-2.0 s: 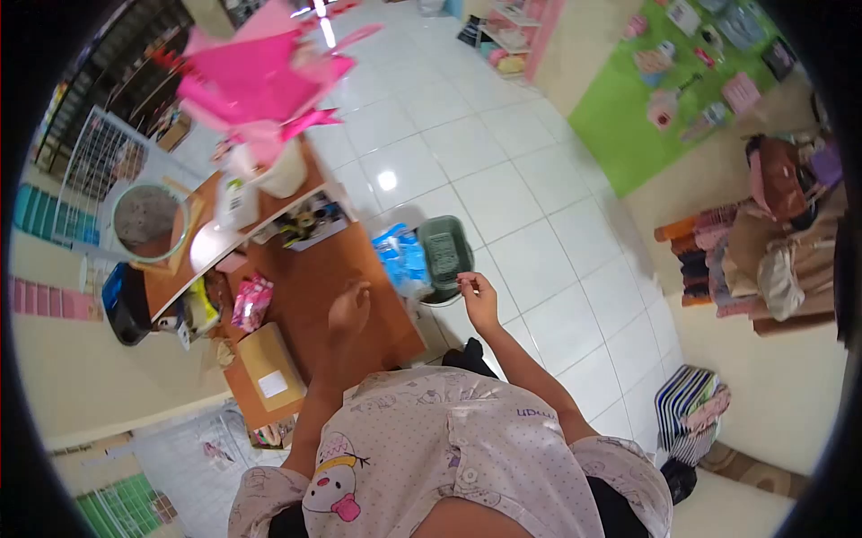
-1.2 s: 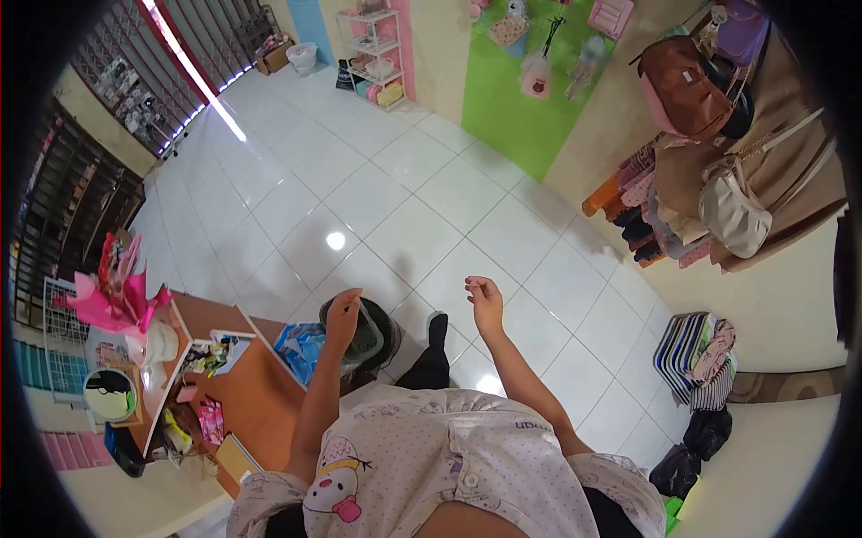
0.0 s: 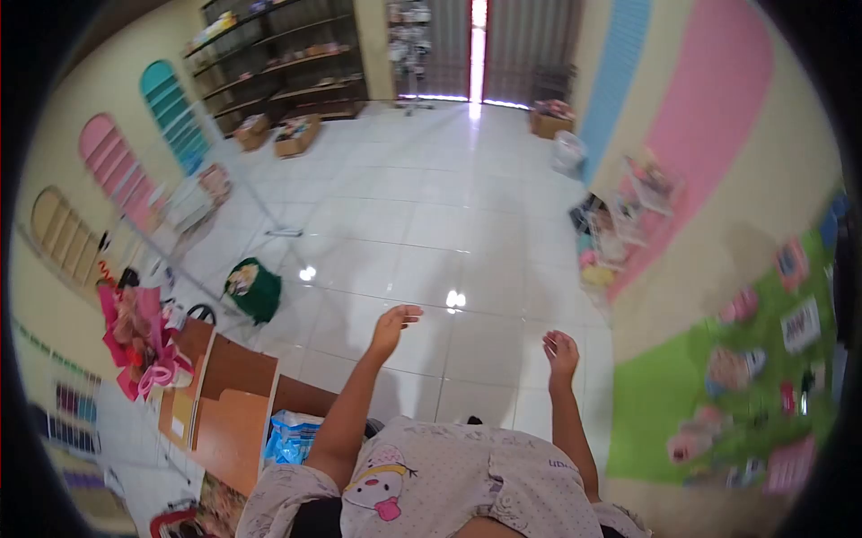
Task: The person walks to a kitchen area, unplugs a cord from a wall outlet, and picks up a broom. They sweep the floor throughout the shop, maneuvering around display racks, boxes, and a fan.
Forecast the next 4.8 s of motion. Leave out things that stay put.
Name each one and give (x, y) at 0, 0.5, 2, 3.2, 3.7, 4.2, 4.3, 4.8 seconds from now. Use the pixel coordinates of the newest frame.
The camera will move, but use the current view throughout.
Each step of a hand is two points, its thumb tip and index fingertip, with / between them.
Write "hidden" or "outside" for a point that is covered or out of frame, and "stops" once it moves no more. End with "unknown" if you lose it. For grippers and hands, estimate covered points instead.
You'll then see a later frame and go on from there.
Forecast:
left hand: (402, 305)/(418, 310) (364, 276)/(376, 278) (302, 130)/(311, 133) (240, 134)/(244, 135) (198, 145)/(200, 146) (166, 174)/(168, 177) (163, 180)/(165, 182) (128, 226)/(127, 231)
right hand: (560, 336)/(555, 333) (504, 234)/(499, 234) (363, 110)/(361, 113) (260, 111)/(260, 114) (216, 130)/(216, 132) (167, 168)/(168, 170) (160, 173)/(160, 176) (127, 212)/(128, 214)

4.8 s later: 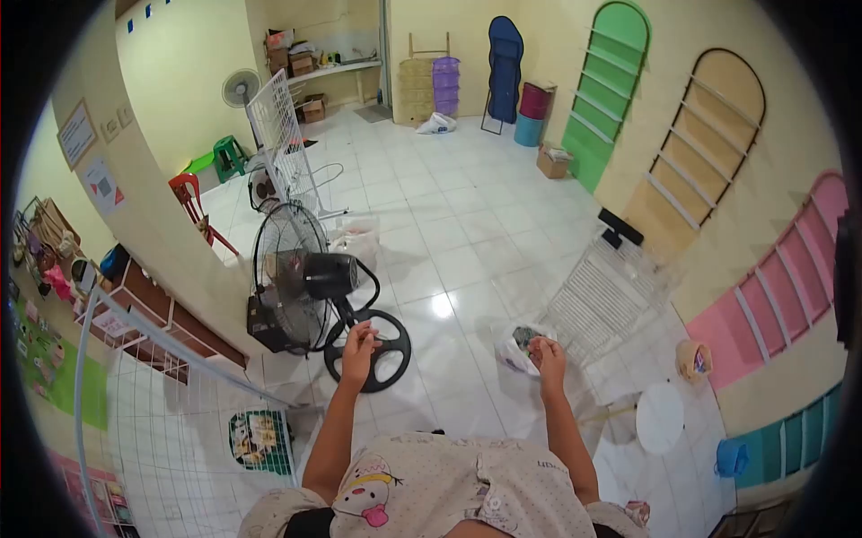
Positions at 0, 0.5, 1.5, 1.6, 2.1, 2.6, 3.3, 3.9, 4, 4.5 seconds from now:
left hand: (369, 334)/(370, 323) (382, 217)/(382, 210) (354, 111)/(354, 109) (353, 110)/(354, 108) (332, 104)/(332, 103) (316, 90)/(315, 89) (301, 81)/(301, 82) (283, 78)/(283, 79) (284, 74)/(284, 75) (271, 83)/(271, 85)
right hand: (544, 340)/(537, 340) (510, 244)/(506, 246) (424, 111)/(422, 114) (423, 112)/(421, 114) (378, 88)/(376, 91) (363, 75)/(361, 77) (342, 71)/(342, 72) (313, 71)/(312, 73) (311, 73)/(310, 75) (289, 90)/(290, 92)

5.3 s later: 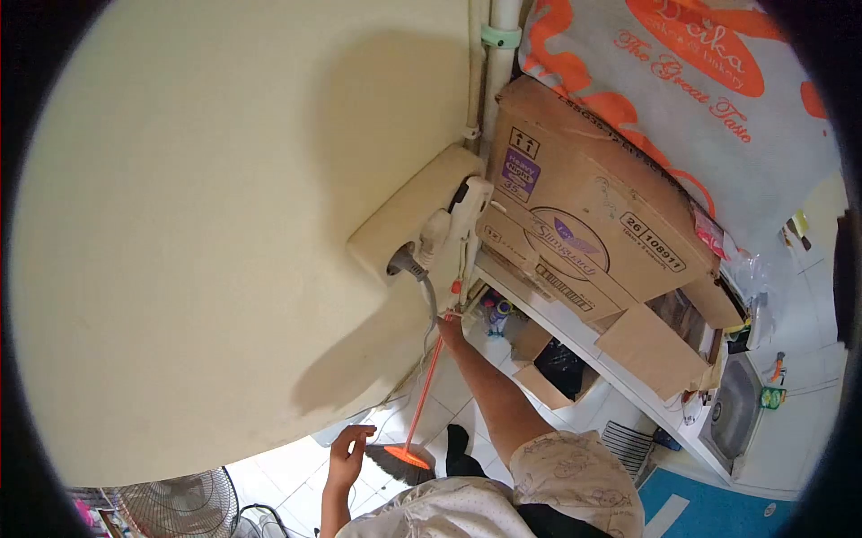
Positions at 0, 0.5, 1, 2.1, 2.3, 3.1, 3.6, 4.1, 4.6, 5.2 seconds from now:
orange broom with black bristles: (427, 383) (428, 415) (409, 504) (452, 512) (492, 529) (497, 522) (493, 490) (477, 444) (524, 524) (498, 479)
left hand: (363, 435)/(371, 432) (347, 469)/(353, 464) outside outside outside outside outside (508, 501)/(504, 497) outside (526, 528)/(522, 519)
right hand: (435, 311)/(448, 305) (430, 385)/(432, 390) outside outside outside outside outside outside outside outside

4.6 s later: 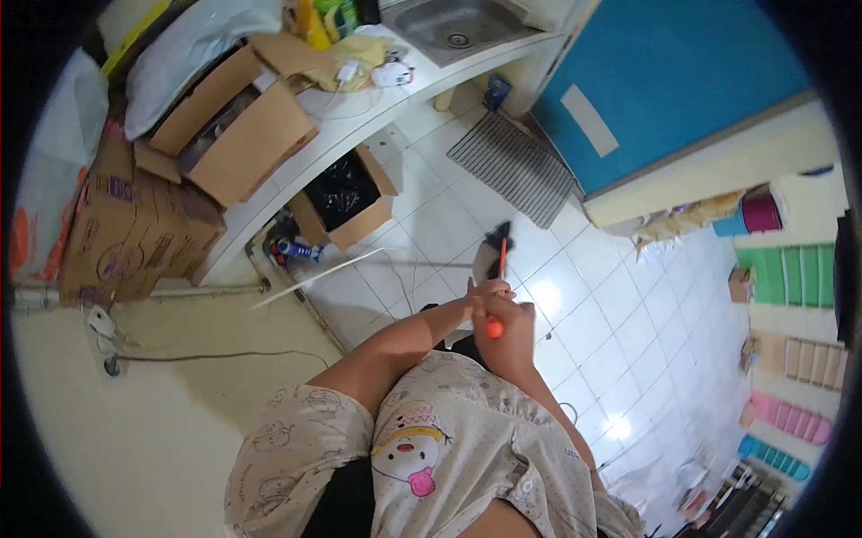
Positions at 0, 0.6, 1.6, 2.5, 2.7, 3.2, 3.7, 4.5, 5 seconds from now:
orange broom with black bristles: (501, 273) (465, 285) (648, 213) (608, 168) (641, 188) (620, 167) (687, 246) (680, 217) (708, 278)
left hand: (510, 303)/(509, 294) (457, 287)/(446, 290) (622, 238)/(612, 235) (590, 214)/(592, 210) (611, 226)/(612, 222) (594, 187)/(587, 182) (661, 271)/(656, 265) (654, 253)/(646, 248) (677, 291)/(678, 287)
right hand: (476, 307)/(483, 316) (540, 296)/(528, 311) (730, 218)/(713, 235) (617, 134)/(615, 143) (619, 135)/(625, 150) (680, 193)/(666, 200) (716, 228)/(711, 239) (729, 268)/(719, 272) (725, 259)/(721, 272)

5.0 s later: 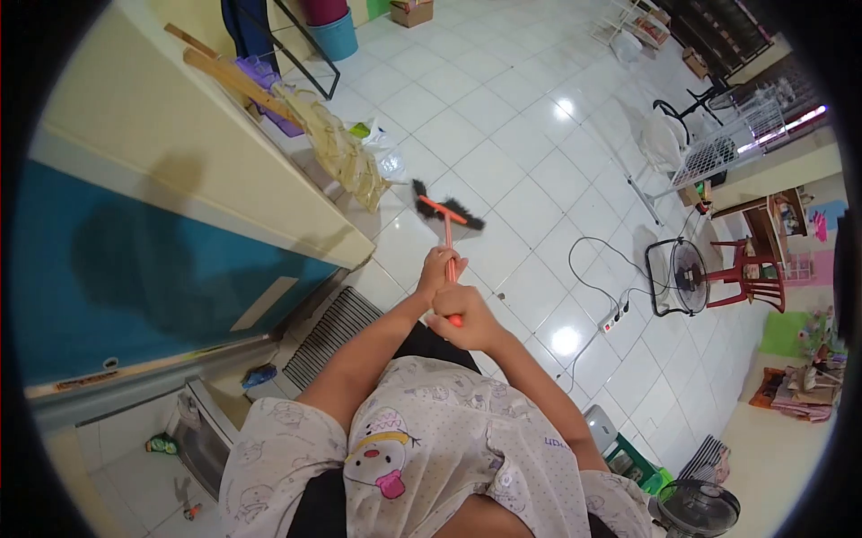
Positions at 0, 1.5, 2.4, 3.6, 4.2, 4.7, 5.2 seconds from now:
orange broom with black bristles: (448, 249) (496, 93) (607, 210) (650, 142) (660, 126) (702, 168) (668, 124)
left hand: (463, 264)/(457, 260) (501, 131)/(495, 133) (564, 239)/(564, 237) (625, 177)/(624, 179) (651, 160)/(646, 156) (690, 199)/(684, 192) (665, 155)/(658, 151)
right hand: (431, 319)/(454, 321) (488, 93)/(501, 104) (606, 144)/(606, 157) (672, 113)/(662, 120) (705, 169)/(696, 170) (732, 167)/(727, 176) (715, 168)/(709, 171)

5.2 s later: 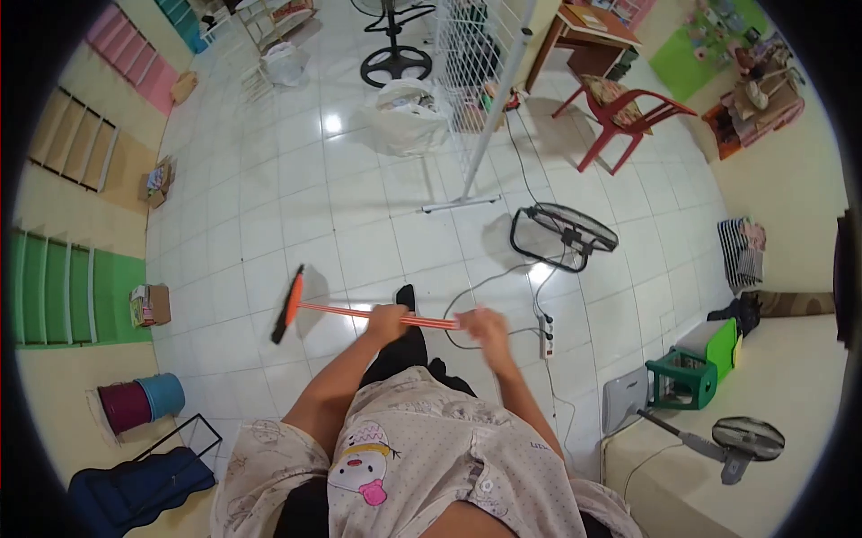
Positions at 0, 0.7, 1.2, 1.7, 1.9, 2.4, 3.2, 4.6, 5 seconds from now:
orange broom with black bristles: (366, 315) (386, 181) (262, 195) (238, 283) (244, 287) (195, 176) (164, 292) (130, 280) (104, 210)
left hand: (412, 319)/(402, 320) (437, 213)/(426, 217) (311, 204)/(306, 205) (262, 255)/(266, 272) (273, 267)/(278, 282) (219, 165)/(218, 175) (196, 276)/(199, 281) (152, 267)/(154, 268) (121, 201)/(123, 205)
right hand: (482, 306)/(478, 333) (424, 154)/(438, 187) (292, 167)/(304, 183) (214, 173)/(221, 187) (204, 212)/(217, 212) (181, 170)/(191, 170) (136, 235)/(145, 234) (103, 240)/(106, 239) (89, 227)/(92, 221)

